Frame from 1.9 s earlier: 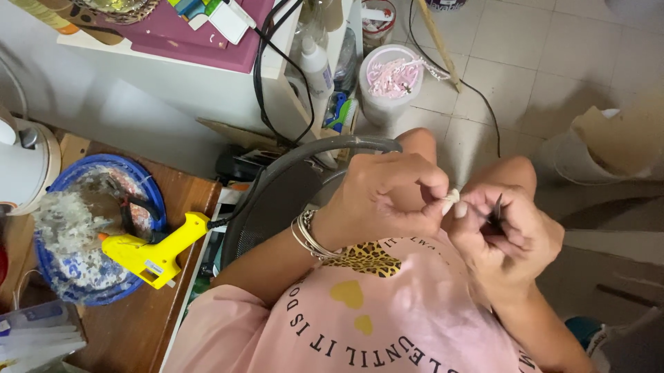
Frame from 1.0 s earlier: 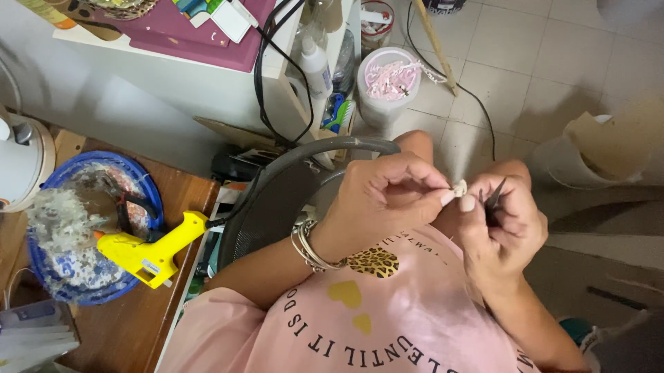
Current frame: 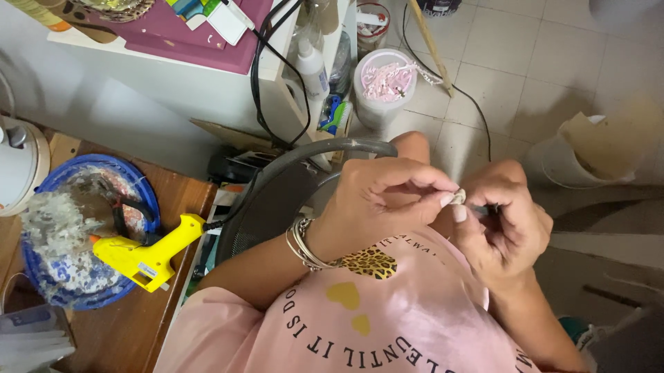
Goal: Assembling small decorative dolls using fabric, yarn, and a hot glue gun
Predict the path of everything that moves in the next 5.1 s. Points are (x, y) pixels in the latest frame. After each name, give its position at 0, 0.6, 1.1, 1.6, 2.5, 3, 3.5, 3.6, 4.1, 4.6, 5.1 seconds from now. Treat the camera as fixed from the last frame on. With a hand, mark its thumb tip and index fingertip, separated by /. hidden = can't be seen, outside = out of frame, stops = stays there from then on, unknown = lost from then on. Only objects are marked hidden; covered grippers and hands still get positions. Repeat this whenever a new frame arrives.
small cream fabric rosette: (459, 197) (459, 189) (456, 187) (458, 193) (459, 194) (462, 195) (453, 197) (445, 193) (428, 194) stops
small metal thread snips: (491, 210) (489, 205) (482, 202) (487, 209) (500, 207) (500, 209) (497, 196) (498, 199) (475, 205) (453, 199) (453, 200)
left hand: (438, 207)/(449, 189) (440, 199)/(448, 189) (443, 198)/(443, 184) (444, 198)/(448, 191) (440, 204)/(443, 190) (445, 196)/(450, 190) (441, 206)/(443, 195) (432, 205)/(435, 191) (413, 200)/(424, 188) (416, 204)/(424, 189) (415, 205)/(424, 190)
right hand: (459, 203)/(470, 203) (459, 196)/(474, 192) (458, 199)/(472, 193) (463, 201)/(482, 201) (462, 205)/(476, 193) (471, 202)/(480, 205) (467, 206)/(469, 205) (477, 215)/(477, 202) (491, 210)/(495, 200) (503, 186)/(479, 179) (505, 190)/(478, 183)

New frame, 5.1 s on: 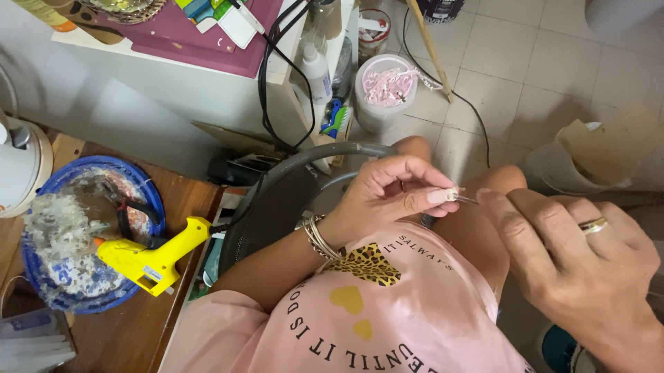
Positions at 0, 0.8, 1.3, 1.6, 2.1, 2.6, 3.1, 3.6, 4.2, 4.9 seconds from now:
small metal thread snips: (470, 200) (473, 196) (471, 200) (462, 201) (458, 201) (485, 205) (469, 202) (464, 203) (464, 199) (459, 195)
left hand: (435, 202)/(445, 187) (440, 204)/(449, 187) (445, 199)/(451, 192) (450, 198)/(454, 193) (446, 193)/(446, 184) (437, 195)/(451, 178) (436, 203)/(448, 188) (437, 201)/(447, 188) (439, 198)/(450, 183) (445, 190)/(454, 179)
right hand: (523, 193)/(499, 184) (532, 198)/(502, 186) (489, 214)/(470, 224) (476, 211)/(462, 221) (470, 217)/(449, 230) (535, 204)/(505, 192) (516, 196)/(499, 189) (518, 192)/(492, 183) (508, 192)/(490, 185) (472, 207)/(453, 218)

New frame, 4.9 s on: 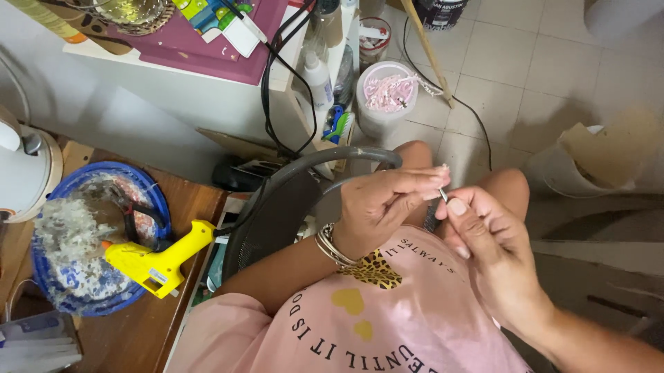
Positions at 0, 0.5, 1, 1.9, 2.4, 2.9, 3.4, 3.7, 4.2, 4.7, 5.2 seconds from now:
small cream fabric rosette: (440, 186) (442, 186) (440, 187) (456, 198) (467, 208) (475, 212) (513, 261) (568, 310) (563, 307) (551, 294) (525, 266)
small metal thread snips: (444, 196) (447, 193) (447, 194) (508, 203) (521, 214) (550, 227) (614, 306) outside outside outside outside
left hand: (430, 193)/(436, 181) (430, 192)/(441, 180) (433, 193)/(440, 175) (440, 210)/(452, 189) (450, 217)/(466, 200) (454, 223)/(470, 206) (499, 263)/(513, 251) (556, 307)/(564, 294) (555, 307)/(565, 302) (536, 294)/(556, 287) (503, 273)/(531, 258)
right hand: (458, 208)/(441, 219) (452, 207)/(436, 211) (458, 204)/(436, 213) (466, 217)/(472, 195) (473, 218)/(483, 214) (502, 240)/(499, 220) (514, 264)/(527, 259) (567, 319)/(574, 313) outside outside outside

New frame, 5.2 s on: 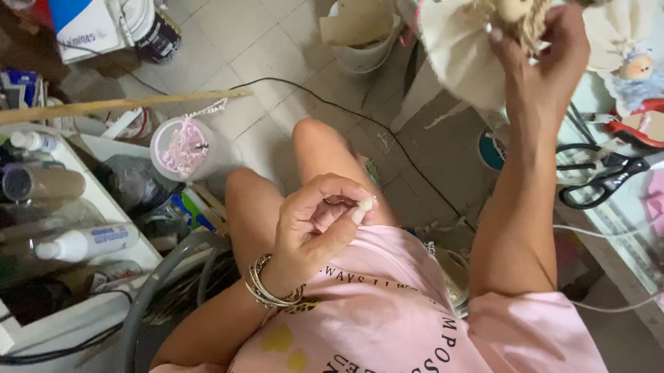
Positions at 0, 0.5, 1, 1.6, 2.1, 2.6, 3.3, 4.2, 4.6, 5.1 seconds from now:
small cream fabric rosette: (365, 205) (372, 193) (364, 192) (370, 192) (385, 191) (392, 194) (365, 198) (379, 185) (361, 189) (337, 203)
doll with curly blond yarn hair and cream dress: (493, 36) (326, 189) (305, 208) (275, 219) (273, 226) (282, 226) (279, 227) (294, 223) (283, 221) (222, 283)
left hand: (356, 224)/(361, 197) (369, 210)/(367, 186) (363, 203)/(356, 184) (359, 211)/(350, 187) (362, 214)/(345, 191) (362, 216)/(349, 193) (354, 213)/(336, 196) (354, 222)/(344, 194) (351, 213)/(335, 190) (313, 245)/(298, 213)
right hand: (493, 40)/(523, 22) (383, 191)/(399, 175) (385, 202)/(401, 189) (381, 190)/(388, 185) (389, 195)/(399, 182) (386, 190)/(405, 186) (390, 212)/(403, 177) (388, 199)/(397, 181) (390, 195)/(396, 169) (338, 212)/(341, 189)

